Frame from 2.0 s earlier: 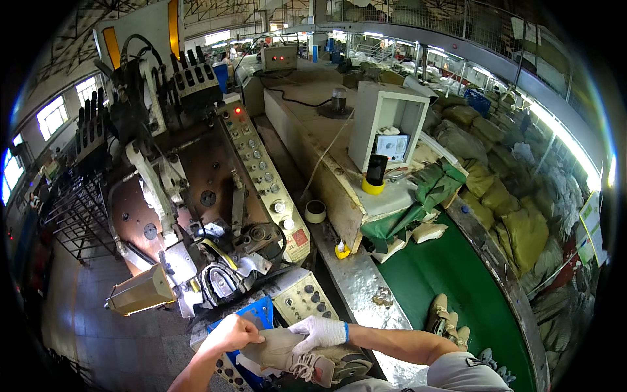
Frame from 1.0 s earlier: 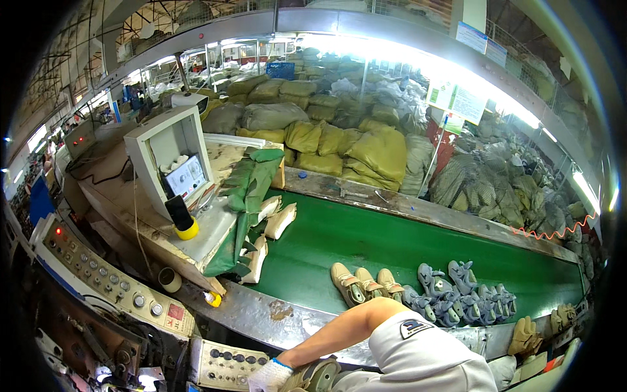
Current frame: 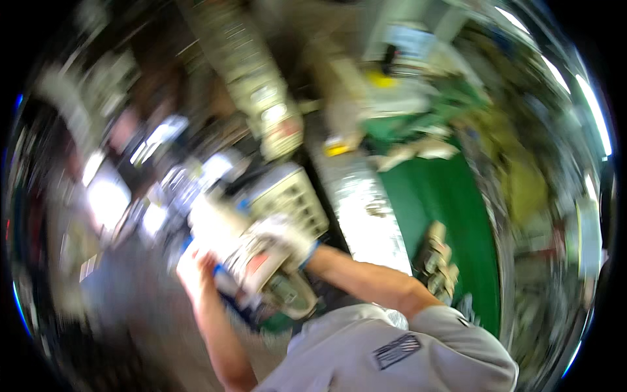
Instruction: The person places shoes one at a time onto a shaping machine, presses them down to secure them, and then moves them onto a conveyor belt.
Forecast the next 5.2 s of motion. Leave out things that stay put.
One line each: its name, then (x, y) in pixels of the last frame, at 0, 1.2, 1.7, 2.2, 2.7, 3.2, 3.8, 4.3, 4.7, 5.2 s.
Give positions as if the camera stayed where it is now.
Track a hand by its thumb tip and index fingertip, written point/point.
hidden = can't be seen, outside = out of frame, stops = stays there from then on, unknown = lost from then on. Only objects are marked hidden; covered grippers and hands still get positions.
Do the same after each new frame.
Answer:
beige lace-up shoe: (253, 257) (190, 248) (191, 251) (193, 249) (195, 247) (180, 238) stops
beige lace-up shoe: hidden hidden hidden hidden hidden (240, 297) (243, 302) (202, 334) (335, 301) (377, 294)
left hand: (209, 248)/(209, 247) (199, 260)/(203, 246) (196, 259)/(205, 247) (204, 258)/(210, 247) (205, 257)/(211, 247) (253, 311)/(245, 312) (256, 307)/(241, 304) (235, 368)/(206, 364) (277, 225)/(301, 237) (370, 234)/(372, 246)
right hand: (262, 237)/(256, 233) (208, 222)/(205, 214) (210, 223)/(212, 213) (215, 226)/(214, 219) (219, 225)/(217, 226) (320, 231)/(307, 227) (297, 258)/(295, 244) (213, 349)/(195, 309) (349, 292)/(305, 265) (391, 275)/(361, 260)

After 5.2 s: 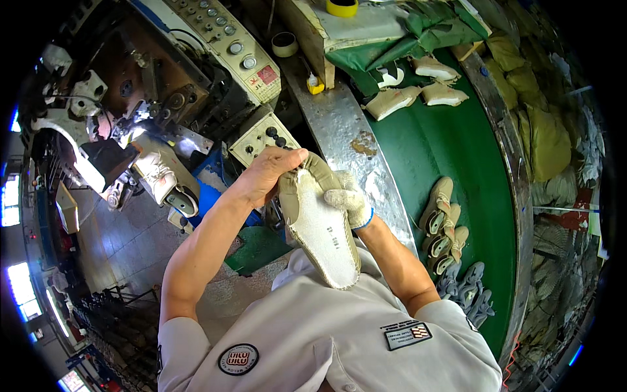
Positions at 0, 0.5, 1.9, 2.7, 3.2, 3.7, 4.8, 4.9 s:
beige lace-up shoe: (318, 220) (335, 217) (406, 183) (429, 190) stops
beige lace-up shoe: (393, 102) (393, 102) (393, 102) (393, 102) (394, 118) (271, 169) (170, 182) (171, 181)
left hand: (304, 152)/(314, 166) (324, 160)/(330, 169) (374, 117)/(379, 140) (311, 188)/(316, 196) (283, 199)/(283, 219) (236, 151)/(246, 143) (166, 185)/(164, 180) (169, 186)/(173, 180)
right hand: (328, 199)/(306, 181) (342, 197)/(320, 184) (417, 163)/(401, 155) (393, 135)/(408, 138) (389, 122)/(389, 121) (298, 159)/(283, 154) (188, 167)/(186, 161) (189, 165)/(187, 160)

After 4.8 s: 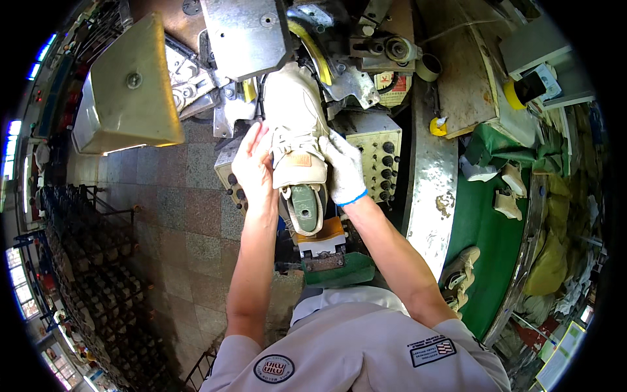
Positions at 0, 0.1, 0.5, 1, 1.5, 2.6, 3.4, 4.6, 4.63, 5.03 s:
beige lace-up shoe: hidden hidden hidden hidden (298, 205) (400, 241) (479, 280) stops
beige lace-up shoe: (506, 205) (506, 205) (506, 205) (506, 205) (506, 205) (506, 205) (506, 205) (390, 210) (383, 209) (323, 166)
left hand: (267, 137)/(259, 126) (269, 141)/(273, 134) (273, 150)/(298, 145) (273, 166)/(289, 163) (309, 224)/(297, 223) (407, 215)/(408, 209) (421, 231)/(416, 230) (378, 172)/(375, 169) (364, 170)/(362, 167) (282, 136)/(281, 124)
right hand: (321, 139)/(314, 126) (322, 138)/(315, 126) (326, 135)/(318, 130) (334, 143)/(324, 139) (413, 193)/(403, 177) (456, 232)/(436, 218) (489, 238)/(486, 246) (433, 209)/(413, 184) (423, 205)/(406, 180) (354, 149)/(345, 130)

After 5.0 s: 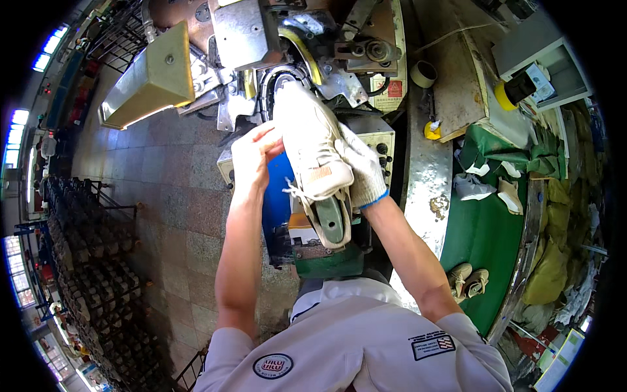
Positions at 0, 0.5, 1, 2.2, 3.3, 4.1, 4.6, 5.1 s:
beige lace-up shoe: hidden hidden hidden (305, 202) (355, 262) (462, 263) (459, 271) (459, 271)
beige lace-up shoe: (313, 160) (290, 138) (289, 138) (290, 142) (290, 142) (293, 178) (461, 245) (482, 274)
left hand: (277, 131)/(276, 121) (260, 119)/(254, 106) (262, 140)/(284, 137) (316, 223)/(292, 207) (322, 292)/(297, 259) (275, 188)/(264, 169) (423, 232)/(432, 227) (389, 216)/(387, 204)
right hand: (340, 142)/(333, 127) (315, 124)/(313, 111) (310, 127)/(311, 120) (421, 212)/(418, 205) (364, 241)/(357, 196) (447, 259)/(461, 260) (508, 260)/(493, 215) (497, 259)/(489, 249)

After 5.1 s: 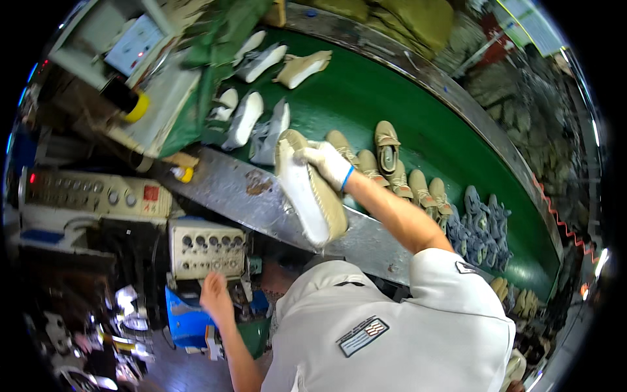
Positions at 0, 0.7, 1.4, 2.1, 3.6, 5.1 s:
beige lace-up shoe: (309, 188) (355, 161) (382, 145) stops
beige lace-up shoe: (303, 69) (305, 71) (258, 157) (170, 334) (155, 329) (164, 340)
grey lace-up sneaker: (270, 133) (270, 133) (270, 133) (270, 133) (270, 133) (290, 144)
left hand: (220, 278)/(214, 272) (217, 318)/(214, 320) (206, 263)/(206, 259) (162, 333)/(159, 329) (160, 333)/(166, 321) (171, 344)/(157, 349)
right hand: (299, 155)/(293, 155) (304, 77)/(315, 82) (285, 132)/(265, 134) (159, 317)/(152, 305) (148, 310)/(153, 309) (287, 144)/(299, 144)

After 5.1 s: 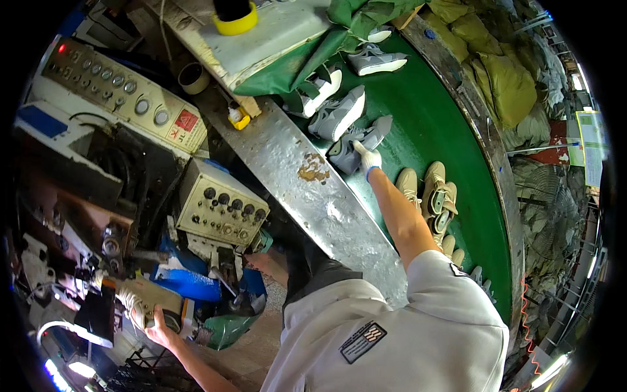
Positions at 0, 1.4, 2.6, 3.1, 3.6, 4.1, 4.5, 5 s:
beige lace-up shoe: (149, 302) hidden hidden (228, 277) (213, 326) (224, 317) (392, 194) (400, 183)
grey lace-up sneaker: (359, 145) (159, 317) (138, 296) (142, 304) (142, 304) (142, 304) (150, 304) (139, 304)
grey lace-up sneaker: (338, 115) (338, 115) (338, 115) (338, 115) (338, 115) (338, 115) (338, 115) (348, 131)
left hand: (155, 308)/(135, 306) (136, 308)/(137, 295) (140, 289)/(148, 272) (242, 290)/(223, 290) (220, 344)/(214, 339) (224, 320)/(234, 314) (151, 307)/(133, 312) (154, 321)/(136, 315)
right hand: (355, 143)/(361, 145) (162, 293)/(157, 278) (144, 268)/(144, 262) (253, 229)/(243, 222) (222, 271)/(217, 254) (209, 304)/(195, 288) (383, 172)/(394, 172) (336, 133)/(354, 137)

